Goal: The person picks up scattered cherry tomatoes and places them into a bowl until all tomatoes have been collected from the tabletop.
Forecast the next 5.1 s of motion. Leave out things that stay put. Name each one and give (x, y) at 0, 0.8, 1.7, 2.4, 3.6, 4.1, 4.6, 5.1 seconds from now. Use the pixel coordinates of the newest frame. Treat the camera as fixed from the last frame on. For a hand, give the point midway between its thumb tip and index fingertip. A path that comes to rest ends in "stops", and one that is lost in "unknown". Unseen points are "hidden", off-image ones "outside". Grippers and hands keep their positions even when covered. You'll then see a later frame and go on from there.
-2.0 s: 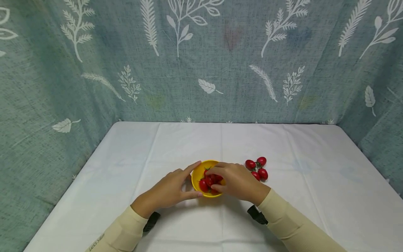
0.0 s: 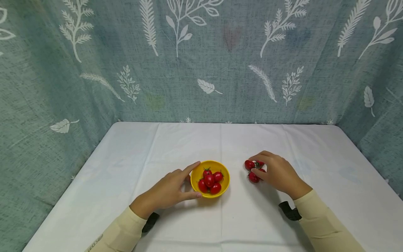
red cherry tomato: (260, 163) (261, 161) (266, 165) (261, 160) (237, 163) (225, 170) (221, 176) (220, 178)
right hand: (243, 167) (253, 163) (256, 166) (252, 162) (227, 165) (215, 171) (210, 176) (209, 178)

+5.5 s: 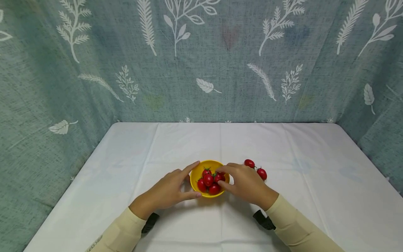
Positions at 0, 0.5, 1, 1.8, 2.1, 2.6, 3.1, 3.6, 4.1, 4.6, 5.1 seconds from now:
red cherry tomato: (249, 164) (249, 164) (249, 164) (249, 164) (250, 164) (248, 162) (238, 162) (223, 168) (212, 178) (211, 184) (210, 187)
right hand: (209, 178) (215, 172) (232, 161) (240, 163) (240, 164) (238, 163) (229, 164) (215, 170) (204, 179) (203, 186) (204, 187)

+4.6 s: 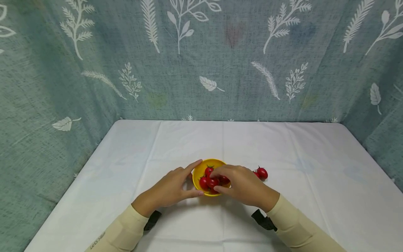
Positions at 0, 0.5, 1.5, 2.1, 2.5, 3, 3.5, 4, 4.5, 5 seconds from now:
red cherry tomato: (213, 183) (213, 186) (208, 189) stops
red cherry tomato: (255, 177) (255, 177) (255, 177) (255, 177) (257, 177) (256, 176) (248, 172) (234, 170) (224, 171) (223, 172)
right hand: (206, 185) (207, 186) (235, 178) (245, 179) (247, 180) (246, 179) (239, 175) (225, 172) (215, 173) (214, 173)

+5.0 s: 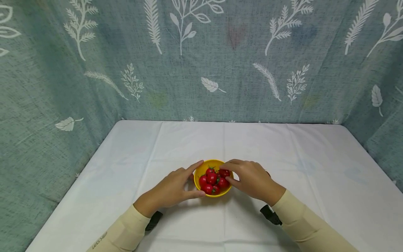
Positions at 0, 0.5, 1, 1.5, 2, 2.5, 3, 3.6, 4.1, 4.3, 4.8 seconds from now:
red cherry tomato: (268, 174) (268, 174) (268, 174) (265, 176) (266, 178) (263, 176) (254, 174) (237, 173) (221, 171) (218, 169) hidden
right hand: (215, 174) (224, 174) (245, 174) (255, 177) (255, 178) (253, 177) (244, 176) (227, 174) (212, 172) (210, 170) unknown

